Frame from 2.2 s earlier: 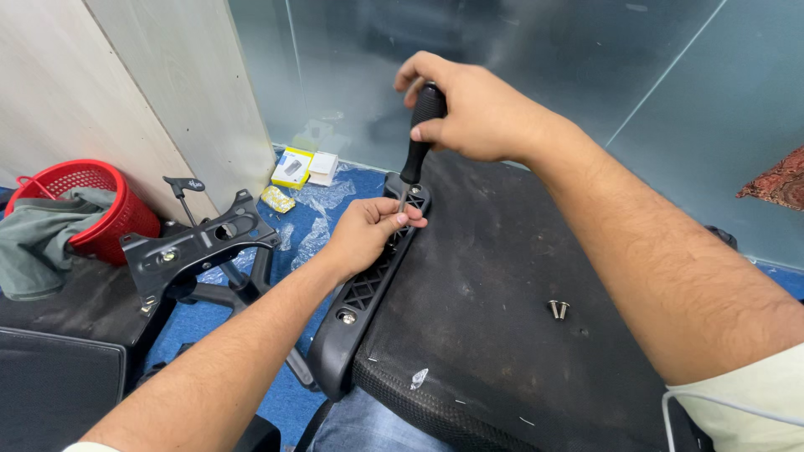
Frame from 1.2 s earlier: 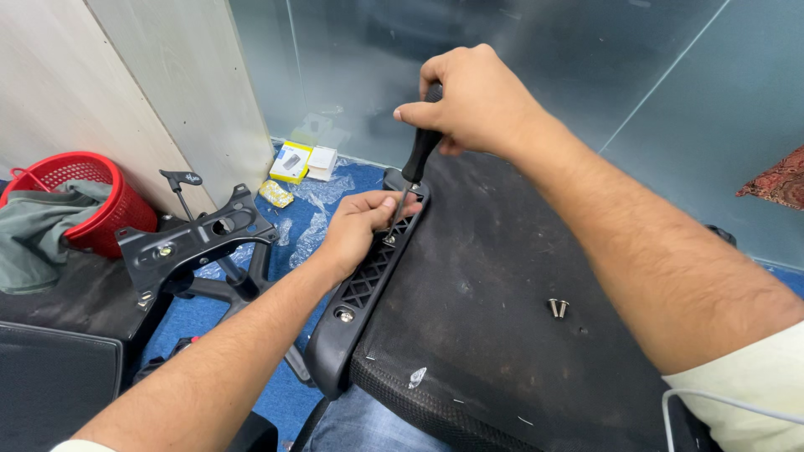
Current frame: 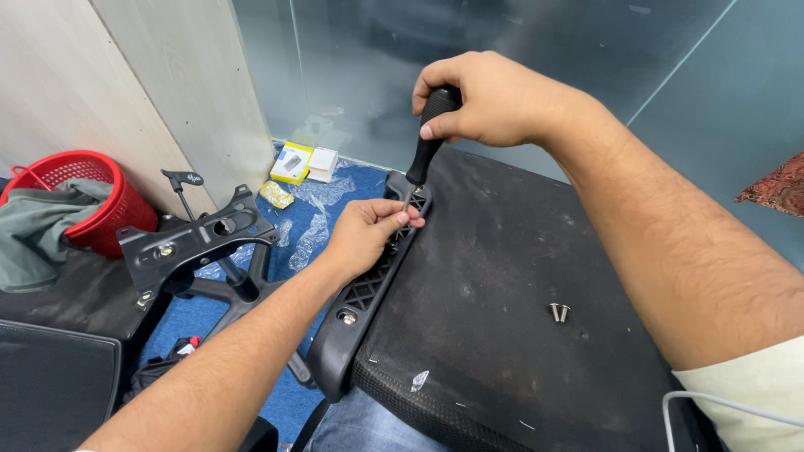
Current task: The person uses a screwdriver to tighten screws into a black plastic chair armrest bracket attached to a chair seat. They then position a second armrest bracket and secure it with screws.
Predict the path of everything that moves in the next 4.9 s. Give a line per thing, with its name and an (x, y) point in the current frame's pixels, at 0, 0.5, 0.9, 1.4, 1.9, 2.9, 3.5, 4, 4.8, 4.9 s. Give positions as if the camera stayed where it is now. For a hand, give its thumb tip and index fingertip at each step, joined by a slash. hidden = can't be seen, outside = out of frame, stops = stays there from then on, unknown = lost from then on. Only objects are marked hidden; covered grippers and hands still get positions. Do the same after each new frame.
left hand: (407, 215)/(416, 215) (370, 231)/(371, 210) (383, 236)/(392, 246) (410, 218)/(414, 212) (410, 212)/(420, 215) (423, 210)/(427, 216) (402, 192)/(422, 194) (406, 201)/(419, 205) (408, 202)/(422, 210) (411, 203)/(427, 212)
right hand: (426, 131)/(421, 113) (424, 140)/(440, 117) (414, 135)/(442, 130) (417, 121)/(462, 136) (412, 121)/(432, 112) (408, 129)/(442, 100) (407, 121)/(432, 107) (401, 124)/(400, 80) (399, 128)/(404, 89) (403, 122)/(434, 111)

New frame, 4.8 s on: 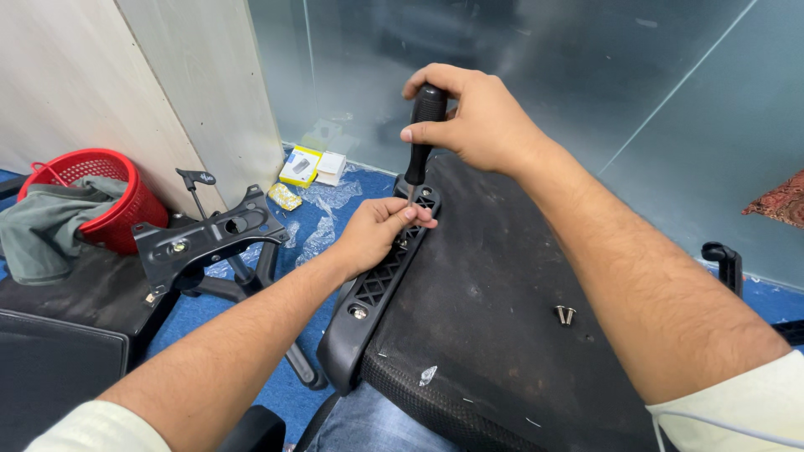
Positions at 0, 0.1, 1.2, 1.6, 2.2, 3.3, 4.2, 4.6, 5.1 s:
black-handled screwdriver: (420, 156) (427, 156) (440, 161) (441, 159) (440, 164) (444, 160) (434, 155) stops
left hand: (413, 209)/(427, 217) (417, 210)/(432, 219) (387, 239)/(396, 215) (395, 235)/(402, 213) (397, 239)/(401, 236) (396, 241)/(398, 234) (421, 150)/(433, 185) (409, 142)/(434, 189) (415, 143)/(429, 191)
right hand: (406, 137)/(412, 100) (410, 131)/(440, 121) (428, 131)/(473, 125) (427, 131)/(457, 121) (430, 125)/(461, 119) (443, 124)/(453, 118) (427, 115)/(416, 81) (417, 119)/(443, 121) (423, 96)/(426, 116)

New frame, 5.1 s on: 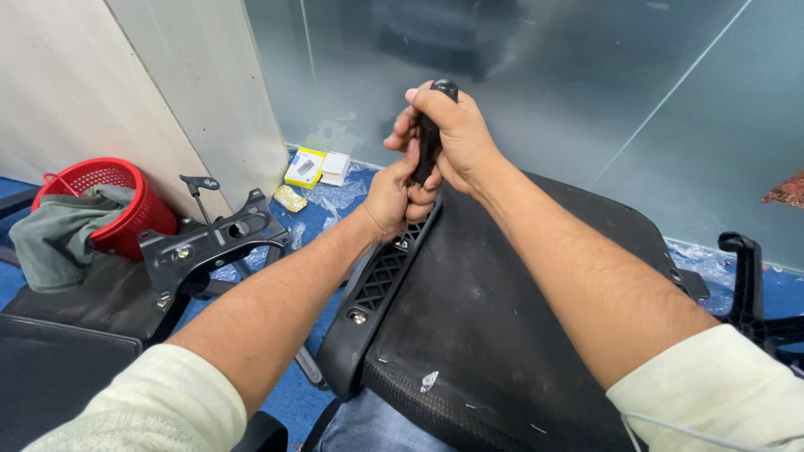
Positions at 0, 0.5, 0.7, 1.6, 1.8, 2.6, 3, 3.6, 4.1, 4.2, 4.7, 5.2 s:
left hand: (409, 136)/(425, 185) (420, 146)/(435, 182) (416, 145)/(433, 186) (414, 153)/(439, 181) (403, 160)/(418, 168) (394, 241)/(398, 253) (389, 237)/(398, 252) (388, 234)/(398, 250) (387, 234)/(397, 251) (387, 235)/(396, 253) (412, 209)/(407, 202) (407, 209)/(411, 206)
right hand: (412, 88)/(417, 108) (430, 86)/(441, 104) (439, 77)/(430, 83) (438, 65)/(437, 95) (424, 73)/(426, 104) (428, 92)/(440, 101) (428, 95)/(442, 105) (419, 96)/(440, 106) (405, 119)/(418, 101) (409, 117)/(439, 112) (417, 117)/(443, 111) (406, 121)/(429, 113)

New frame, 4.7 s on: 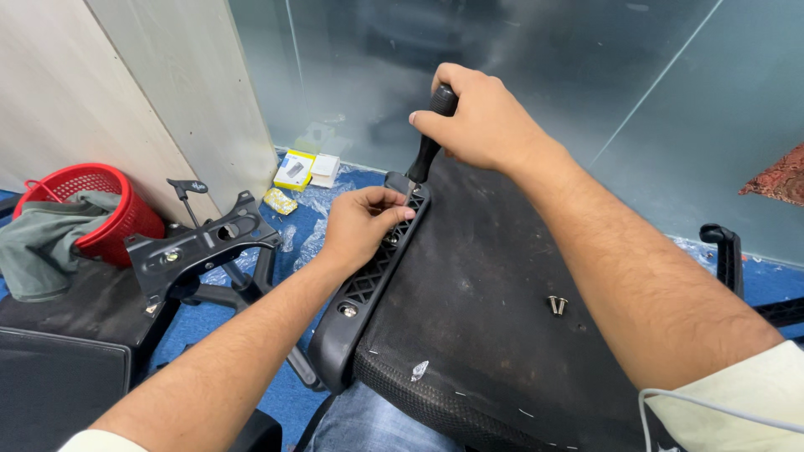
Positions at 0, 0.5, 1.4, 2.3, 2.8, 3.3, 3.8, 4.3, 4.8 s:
left hand: (410, 211)/(404, 203) (404, 211)/(409, 208) (409, 216)/(417, 214) (411, 214)/(421, 222) (406, 210)/(421, 202) (412, 217)/(423, 220) (405, 212)/(418, 205) (409, 213)/(416, 213) (402, 212)/(413, 214)
right hand: (416, 118)/(443, 112) (406, 122)/(429, 114) (422, 130)/(435, 112) (429, 147)/(419, 106) (411, 132)/(450, 133) (443, 153)/(430, 118) (411, 142)/(432, 117) (436, 158)/(421, 115) (416, 147)/(422, 121)

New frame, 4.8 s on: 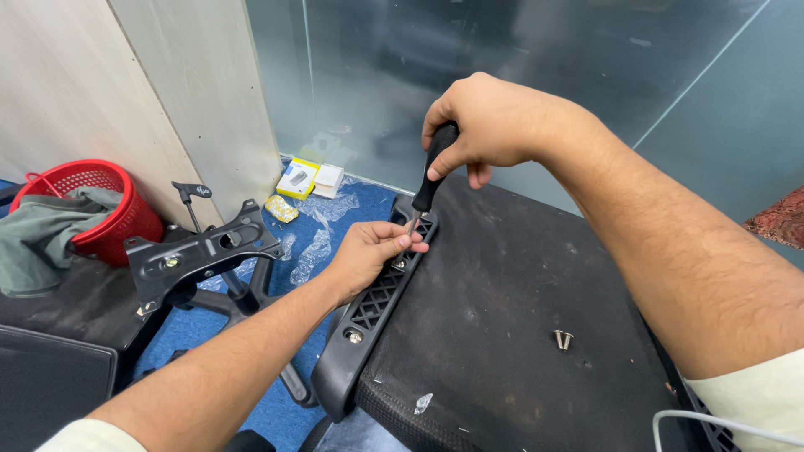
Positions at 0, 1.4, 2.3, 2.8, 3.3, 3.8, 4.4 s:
black-handled screwdriver: (430, 183) (435, 190) (431, 191) (444, 190) (446, 194) (442, 194) (440, 198)
left hand: (408, 237)/(418, 238) (412, 238)/(427, 243) (407, 238)/(422, 244) (407, 234)/(424, 237) (387, 259)/(413, 229) (379, 255)/(405, 228) (391, 249)/(412, 235)
right hand: (429, 179)/(436, 154) (429, 169)/(458, 162) (438, 189)/(452, 169) (454, 186)/(465, 171) (462, 193)/(458, 172) (462, 196)/(452, 174) (449, 199)/(453, 179)

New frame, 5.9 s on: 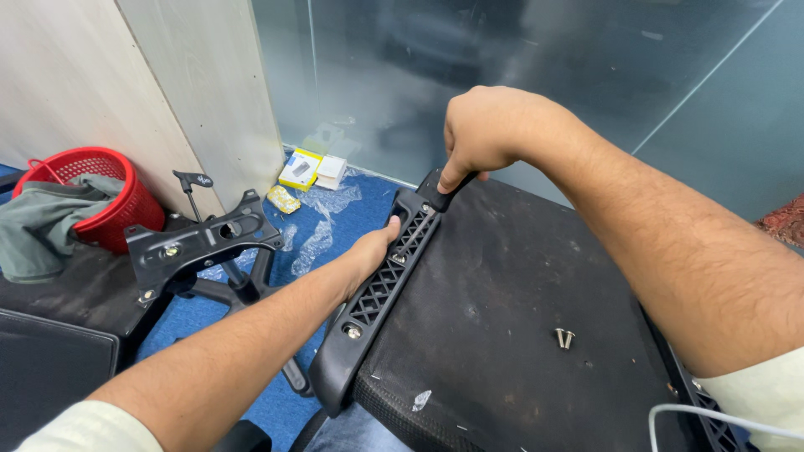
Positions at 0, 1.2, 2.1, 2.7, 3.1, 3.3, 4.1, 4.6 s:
black-handled screwdriver: (447, 192) (542, 261) (599, 258) (626, 277) (619, 280) (618, 279) outside (749, 401)
black chair seat with armrest brackets: (521, 329) (530, 319) (540, 317) (534, 311) stops
pair of silver screws: (564, 338) (564, 338) (564, 338) (564, 338) (563, 321) (563, 313) (562, 283) (549, 279)
left hand: (398, 219)/(412, 254) (414, 245)/(408, 209) (505, 257)/(505, 246) (584, 400)/(574, 309) (607, 342)/(600, 307) (604, 337)/(590, 329) (576, 286)/(581, 280) (567, 285)/(569, 275)
right hand: (450, 194)/(471, 176) (558, 284)/(557, 268) (591, 282)/(602, 259) (624, 297)/(632, 274) (622, 292)/(629, 275) (613, 301)/(648, 284) outside (736, 319)/(738, 348)

